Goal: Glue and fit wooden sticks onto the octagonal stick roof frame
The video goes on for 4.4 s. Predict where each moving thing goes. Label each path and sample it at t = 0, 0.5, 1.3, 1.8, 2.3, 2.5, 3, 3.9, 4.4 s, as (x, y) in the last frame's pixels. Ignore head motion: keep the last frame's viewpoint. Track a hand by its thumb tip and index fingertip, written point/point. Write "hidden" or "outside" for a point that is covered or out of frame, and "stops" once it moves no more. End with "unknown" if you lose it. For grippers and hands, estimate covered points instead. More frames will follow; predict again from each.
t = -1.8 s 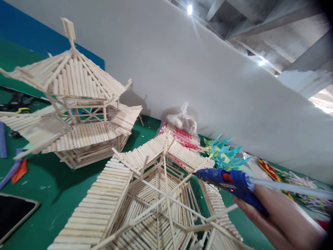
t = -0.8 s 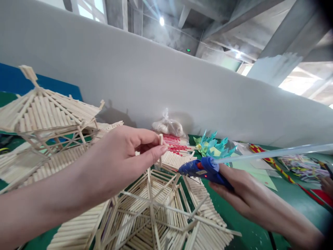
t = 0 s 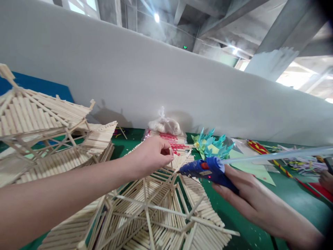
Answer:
blue hot glue gun: (209, 169) (229, 165) (235, 168) (248, 173) (230, 194) (232, 199) (232, 199) hidden hidden
short wooden stick: (171, 156) (173, 160) (176, 162) (176, 164) stops
left hand: (173, 160)/(170, 166) (175, 164)/(170, 172) (177, 166)/(173, 175) stops
right hand: (217, 187)/(214, 179) (231, 183)/(233, 193) (236, 185)/(234, 193) (250, 185)/(249, 194) (234, 205)/(234, 206) (242, 199)/(241, 191) (187, 169)/(181, 165) (178, 173)/(178, 174) (177, 172)/(177, 173)

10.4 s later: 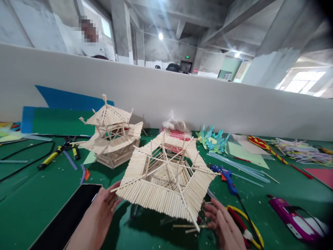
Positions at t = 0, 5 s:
right hand: (218, 208)/(212, 199) (177, 215)/(173, 216)

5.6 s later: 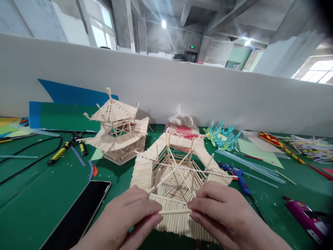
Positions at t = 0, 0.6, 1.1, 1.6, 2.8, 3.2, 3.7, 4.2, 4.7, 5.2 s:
long wooden stick: (174, 212) (181, 190) (178, 174) stops
left hand: (156, 214)/(165, 219) (159, 195)/(161, 198) (158, 178)/(156, 182) (156, 177)/(154, 175) (163, 173)/(164, 177) stops
right hand: (196, 212)/(189, 215) (205, 189)/(204, 193) (205, 176)/(199, 175) (205, 176)/(200, 176) (207, 175)/(202, 175) (205, 175)/(200, 172) (199, 175)/(193, 172) (199, 176)/(194, 173) (198, 175)/(194, 175) (198, 176)/(195, 177)

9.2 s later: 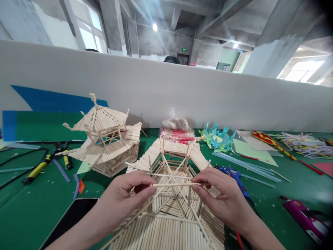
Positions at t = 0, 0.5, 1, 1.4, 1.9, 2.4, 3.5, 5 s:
long wooden stick: (173, 185) (173, 184) (173, 184) (173, 184) (173, 184) (172, 184) (173, 184) (191, 182)
left hand: (155, 187)/(158, 193) (155, 187)/(158, 192) (156, 186)/(158, 193) (155, 187)/(158, 192) (155, 187)/(158, 191) (155, 187)/(159, 191) (155, 187)/(158, 190) (187, 183)/(189, 188)

